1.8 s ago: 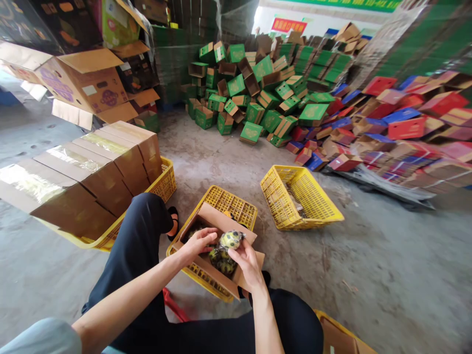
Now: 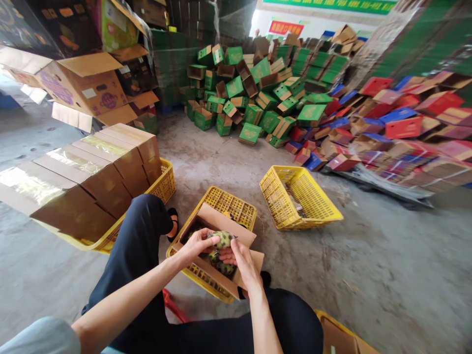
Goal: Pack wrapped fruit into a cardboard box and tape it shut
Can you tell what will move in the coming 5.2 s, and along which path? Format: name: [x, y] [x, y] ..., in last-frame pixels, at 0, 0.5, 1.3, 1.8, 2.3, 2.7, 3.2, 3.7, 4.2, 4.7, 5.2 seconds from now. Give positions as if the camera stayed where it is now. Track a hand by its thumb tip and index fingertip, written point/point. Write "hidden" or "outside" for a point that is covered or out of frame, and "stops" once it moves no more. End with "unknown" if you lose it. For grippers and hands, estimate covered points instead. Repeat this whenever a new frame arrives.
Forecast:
wrapped green fruit in dotted plastic: [223, 240] [222, 244] [222, 246] [224, 245] [204, 235] [202, 235] [201, 236] [199, 236] [199, 236] [199, 236] hidden
wrapped green fruit in dotted plastic: [226, 267] [226, 267] [226, 267] [226, 267] [226, 267] [223, 265] [218, 260] [233, 247] [227, 250] [233, 248] [231, 245]
left hand: [220, 238]/[218, 237] [218, 232]/[216, 242] [223, 241]/[220, 242] [221, 238]/[219, 233] [212, 228]/[208, 223] [210, 233]/[210, 227] [220, 240]/[220, 236] [231, 252]/[232, 240] [228, 256]/[229, 243] [224, 243]/[226, 238] [223, 234]/[221, 236]
right hand: [232, 238]/[223, 239] [232, 240]/[228, 236] [237, 238]/[231, 236] [225, 248]/[225, 235] unknown

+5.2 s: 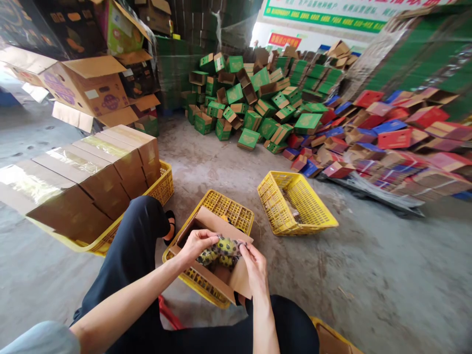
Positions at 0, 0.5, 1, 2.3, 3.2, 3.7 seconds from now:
wrapped green fruit in dotted plastic: [229, 248] [228, 247] [230, 246] [227, 247] [210, 228] [218, 207]
small open brown cardboard box: [216, 257] [216, 257] [216, 257] [216, 257] [217, 255] [221, 240]
left hand: [220, 237]/[219, 240] [219, 233]/[213, 239] [218, 235]/[220, 222] [220, 234]/[216, 242] [204, 219]/[200, 228] [216, 200]/[211, 209]
right hand: [241, 244]/[238, 241] [242, 243]/[238, 249] [245, 243]/[241, 247] [239, 245]/[237, 244] [242, 252]/[244, 255] [247, 235]/[248, 244]

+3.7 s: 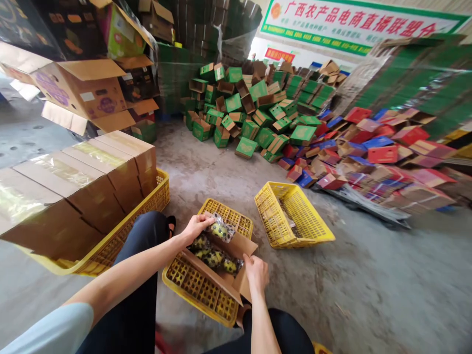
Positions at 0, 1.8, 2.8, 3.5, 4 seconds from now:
wrapped green fruit in dotted plastic: [220, 229] [233, 242] [241, 245] [235, 238] [236, 247]
left hand: [217, 219]/[210, 227] [232, 229]/[231, 237] [238, 228]/[238, 240] [228, 230]/[231, 230] [234, 238]/[228, 248]
right hand: [246, 253]/[247, 262] [245, 238]/[243, 240] [257, 239]/[254, 244] [240, 243]/[242, 236] [249, 250]/[246, 247]

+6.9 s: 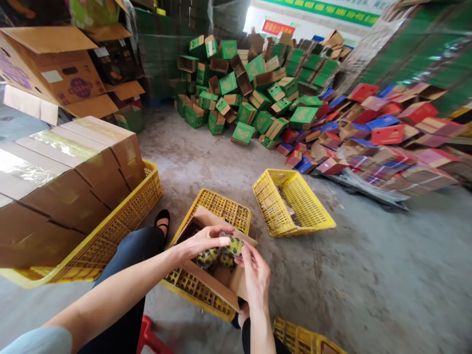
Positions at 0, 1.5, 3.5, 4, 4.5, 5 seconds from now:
wrapped green fruit in dotted plastic: [234, 245] [210, 256] hidden hidden hidden hidden
left hand: [229, 241]/[234, 231] [213, 237]/[222, 237] [226, 229]/[224, 232] [229, 238]/[229, 228] [226, 231]/[228, 234] [225, 229]/[228, 232]
right hand: [244, 246]/[241, 241] [221, 261]/[217, 258] unknown

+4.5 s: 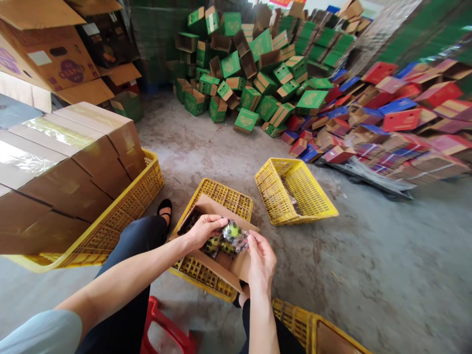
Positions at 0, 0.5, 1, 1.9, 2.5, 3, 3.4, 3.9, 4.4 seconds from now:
wrapped green fruit in dotted plastic: [234, 233] [232, 234] [231, 234] [223, 233] [211, 239] [208, 242] hidden hidden hidden
wrapped green fruit in dotted plastic: hidden hidden hidden hidden hidden [230, 243] [228, 233] [239, 241] [239, 242]
left hand: [229, 220]/[231, 223] [228, 219]/[230, 222] [229, 225]/[228, 215] [222, 216]/[221, 222] [211, 222]/[219, 221] [221, 226]/[225, 222] [233, 228]/[231, 226] [238, 249]/[241, 235] [234, 240]/[234, 229]
right hand: [250, 235]/[248, 232] [241, 237]/[241, 228] [242, 241]/[242, 228] [250, 231]/[242, 226] [222, 252]/[219, 253] [236, 245]/[230, 244] [242, 236]/[240, 233] [252, 235]/[253, 236] [253, 235]/[253, 237]

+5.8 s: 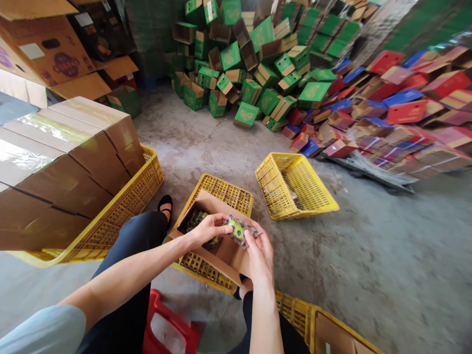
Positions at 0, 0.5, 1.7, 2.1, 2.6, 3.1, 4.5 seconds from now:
wrapped green fruit in dotted plastic: [238, 230] [238, 228] [237, 237] [241, 236] [236, 231] [227, 218] [235, 229]
left hand: [234, 229]/[234, 223] [236, 233]/[238, 224] [236, 238]/[239, 224] [236, 224]/[239, 228] [227, 214]/[230, 218] [225, 210]/[230, 219] [231, 223]/[230, 219]
right hand: [247, 230]/[252, 222] [250, 229]/[251, 230] [249, 229]/[247, 227] [255, 229]/[251, 230] [243, 233]/[242, 227] [226, 236]/[225, 226] [245, 232]/[257, 219]

